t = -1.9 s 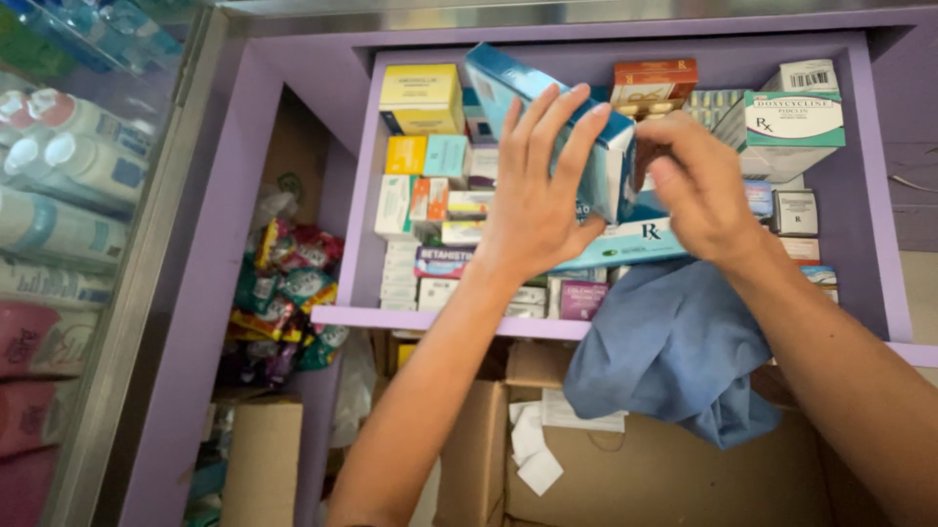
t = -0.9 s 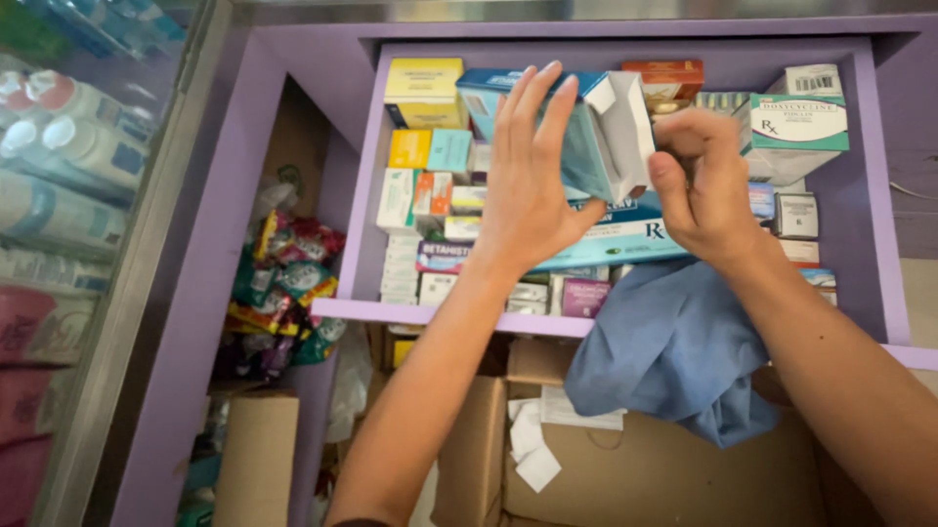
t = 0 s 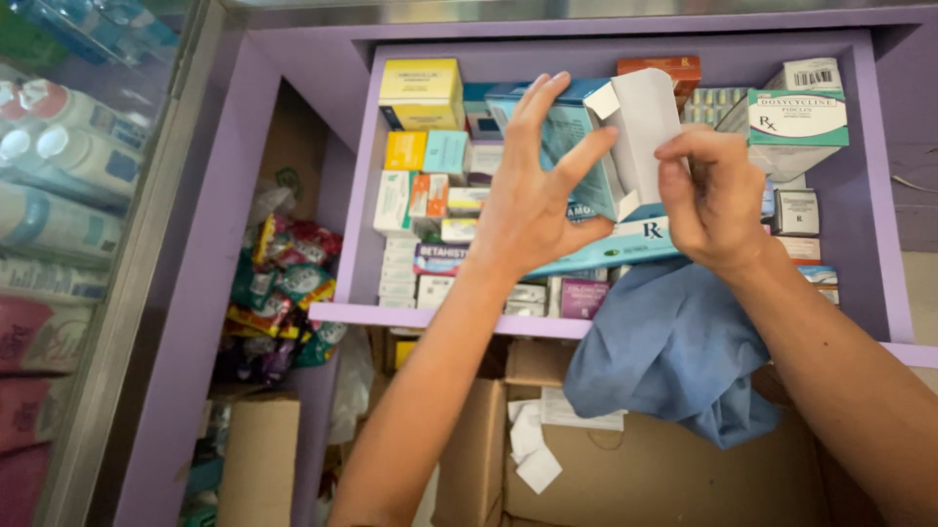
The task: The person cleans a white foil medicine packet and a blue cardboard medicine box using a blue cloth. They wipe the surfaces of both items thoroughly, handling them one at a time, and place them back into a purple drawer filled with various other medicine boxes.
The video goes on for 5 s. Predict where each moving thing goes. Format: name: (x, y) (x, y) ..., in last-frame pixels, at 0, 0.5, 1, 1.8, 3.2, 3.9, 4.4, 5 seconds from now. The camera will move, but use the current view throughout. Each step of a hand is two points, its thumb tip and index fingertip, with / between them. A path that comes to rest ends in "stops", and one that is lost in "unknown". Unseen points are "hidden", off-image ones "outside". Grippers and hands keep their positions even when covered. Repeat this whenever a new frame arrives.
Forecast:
blue cardboard medicine box: (572, 143) (564, 137) (545, 126) (553, 134) (527, 114) (489, 118) (441, 124) (449, 237)
white foil medicine packet: hidden hidden hidden (566, 153) hidden (600, 171) (638, 110) (617, 126)
left hand: (609, 221)/(611, 130) (608, 208)/(591, 111) (614, 190)/(544, 117) (620, 192)/(514, 118) (605, 168)/(582, 122) (580, 160)/(513, 92) (540, 162)/(519, 70) (563, 250)/(487, 134)
right hand: (669, 160)/(680, 148) (663, 169)/(679, 139) (630, 217)/(661, 139) (639, 233)/(633, 120) (601, 176)/(607, 167) (673, 209)/(698, 188) (664, 144)/(676, 138) (699, 118)/(697, 87)

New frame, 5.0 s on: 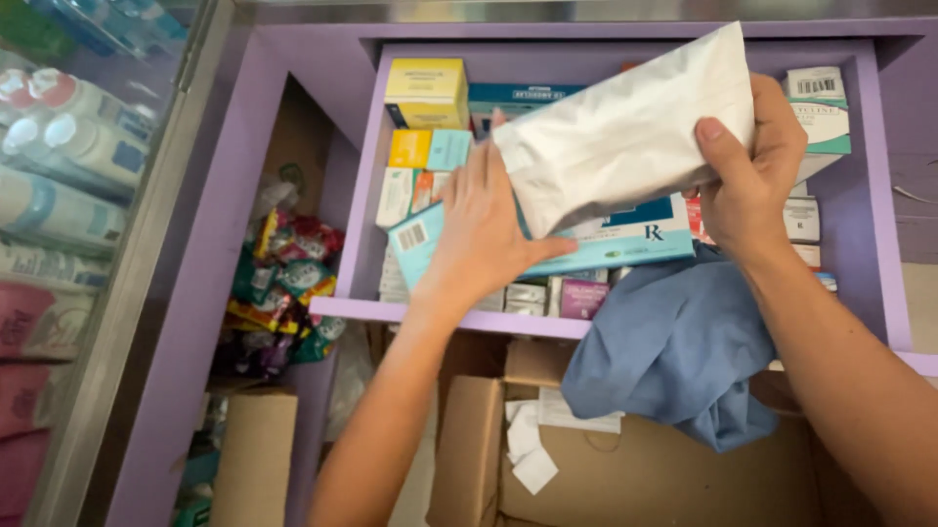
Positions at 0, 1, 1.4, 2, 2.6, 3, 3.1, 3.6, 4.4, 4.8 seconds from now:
white foil medicine packet: (627, 129) (573, 210) (590, 237) (597, 243) (613, 258) (597, 290) (600, 302) (600, 309) (620, 280) (620, 286)
blue cloth: (673, 351) (688, 372) (717, 274) (653, 302) (669, 310) (671, 306) (661, 317) (681, 322) (678, 342) (684, 337)
left hand: (569, 251)/(497, 133) (532, 168)/(545, 153) (583, 179)/(600, 175) (546, 174)/(619, 176) (554, 187)/(614, 180) (573, 197)/(638, 212) (574, 199)/(648, 213) (571, 207)/(644, 206) (584, 213)/(627, 215) (583, 216)/(622, 223)
right hand: (710, 123)/(709, 91) (749, 334)/(741, 302) (844, 220)/(870, 196) (572, 310)/(581, 219) (680, 207)/(710, 137) (627, 321)/(624, 246) (610, 332)/(611, 243) (589, 361)/(604, 245) (586, 446)/(587, 346) (597, 429)/(594, 341)

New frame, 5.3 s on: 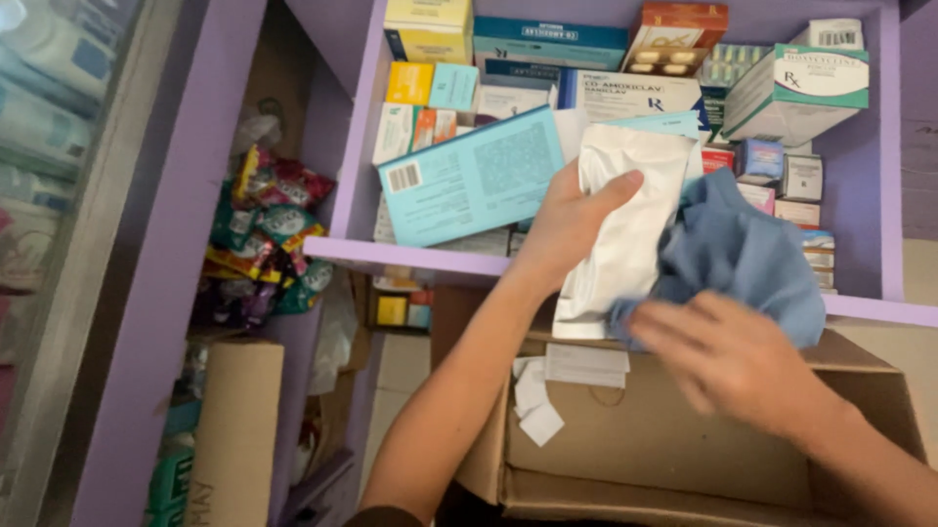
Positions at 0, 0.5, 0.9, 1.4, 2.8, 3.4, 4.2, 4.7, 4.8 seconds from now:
blue cloth: (730, 263) (717, 281) (739, 263) (743, 263) (723, 276) (744, 270) stops
left hand: (634, 180)/(643, 157) (634, 188)/(645, 167) (626, 182)/(637, 159) (630, 188)/(642, 171) (633, 180)/(647, 169) (630, 177)/(652, 182) (634, 190)/(652, 179) (612, 155)/(660, 178) (607, 150)/(662, 179)
right hand: (682, 363)/(640, 324) (708, 253)/(695, 195) (694, 334)/(656, 296) (696, 294)/(662, 260) (707, 265)/(677, 229) (724, 242)/(711, 204) (706, 259)/(680, 225) (677, 264)/(689, 202) (674, 268)/(688, 199)

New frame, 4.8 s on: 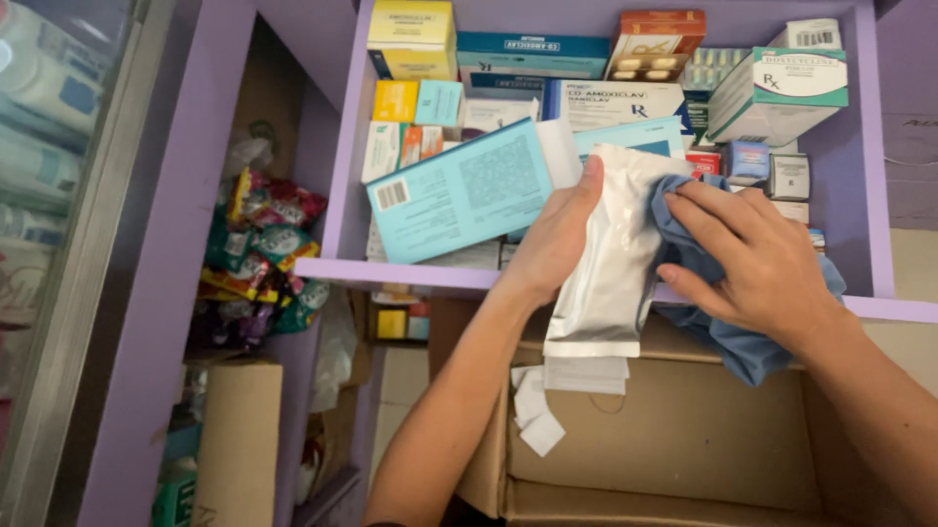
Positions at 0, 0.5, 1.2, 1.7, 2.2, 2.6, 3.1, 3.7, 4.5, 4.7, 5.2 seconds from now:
white foil medicine packet: (614, 252) (615, 253) (607, 264) (611, 256) (590, 178) (610, 124) (575, 177) (543, 162) (546, 164) (549, 163) (567, 178)
blue cloth: (733, 278) (734, 277) (702, 270) (701, 269) (691, 246) (696, 240) (684, 241) (677, 252) (657, 251) (656, 253) (663, 245)
left hand: (589, 158)/(646, 184) (587, 161)/(649, 187) (587, 170)/(658, 181) (572, 160)/(656, 147) (521, 151)/(598, 103) (534, 166)/(601, 149) (522, 190)/(570, 144) (467, 187)/(510, 145) (467, 181)/(501, 136) (475, 175)/(514, 129) (518, 177)/(561, 138)
right hand: (662, 273)/(672, 204) (657, 279)/(670, 203) (610, 273)/(620, 191) (606, 266)/(615, 193) (579, 241)/(606, 150) (563, 239)/(592, 145) (573, 225)/(601, 133) (572, 265)/(581, 178) (582, 243)/(598, 161) (581, 245)/(601, 160) (576, 215)/(605, 122)

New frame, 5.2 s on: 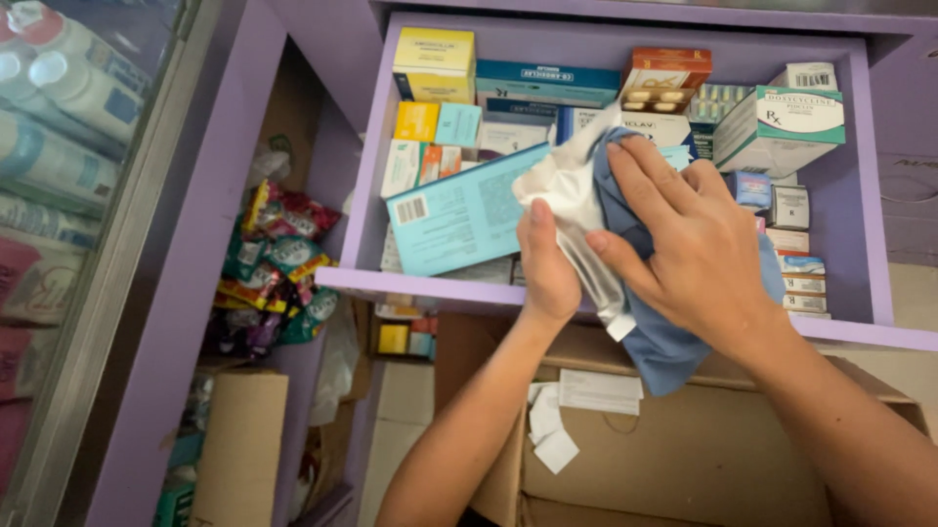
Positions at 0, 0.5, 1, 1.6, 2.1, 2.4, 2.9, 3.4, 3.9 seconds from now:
white foil medicine packet: (579, 205) (590, 170) (597, 166) (557, 186) (574, 169) (630, 167) (608, 164) stops
blue cloth: (671, 271) (679, 277) (678, 273) (676, 284) (695, 304) (694, 304) (686, 296) (682, 316) (692, 324)
left hand: (533, 202)/(574, 167) (524, 205)/(577, 173) (526, 211)/(587, 166) (502, 190)/(537, 161) (476, 189)/(507, 141) (632, 195)/(627, 173) (621, 204)/(620, 195) (628, 209)/(635, 192) (595, 204)/(634, 199)
right hand: (588, 240)/(618, 155) (577, 274)/(576, 200) (565, 278)/(559, 208) (588, 272)/(588, 211) (680, 214)/(683, 174) (709, 182)/(701, 161) (682, 203)/(702, 163) (637, 271)/(642, 214) (638, 269)/(630, 226)

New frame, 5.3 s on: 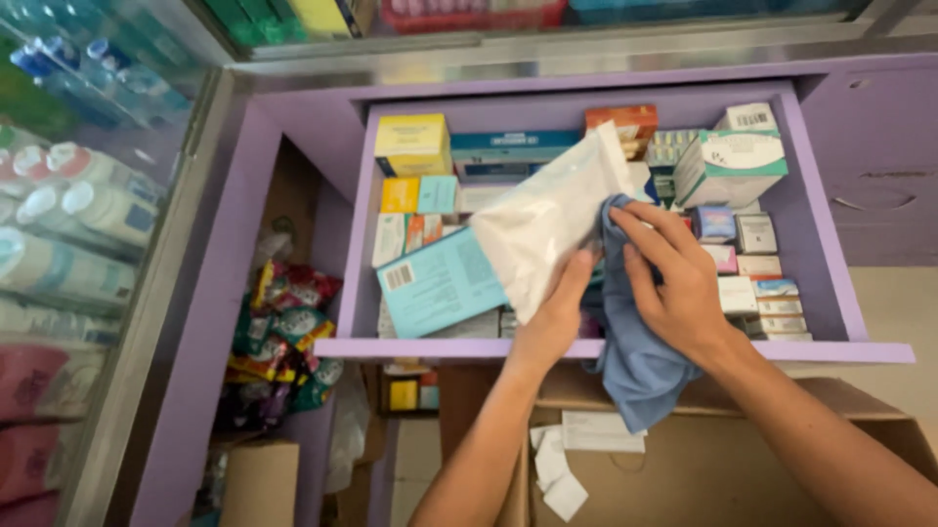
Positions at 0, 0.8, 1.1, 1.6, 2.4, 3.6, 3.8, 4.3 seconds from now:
white foil medicine packet: (554, 220) (569, 212) (576, 221) (576, 221) (571, 219) (586, 222) (585, 222) (562, 214)
blue cloth: (638, 334) (637, 339) (641, 329) (638, 323) (635, 329) (627, 323) (619, 333) (644, 328)
left hand: (582, 257)/(595, 245) (591, 279)/(600, 262) (602, 269)/(605, 239) (601, 275)/(609, 280) (596, 271)/(596, 285) (593, 276)/(585, 223) (596, 283)/(595, 272) (552, 248)/(572, 217)
right hand: (629, 244)/(617, 210) (622, 272)/(596, 236) (636, 248)/(622, 207) (642, 237)/(632, 194) (634, 244)/(612, 207) (639, 235)/(626, 192) (627, 243)/(603, 204) (670, 206)/(651, 183)

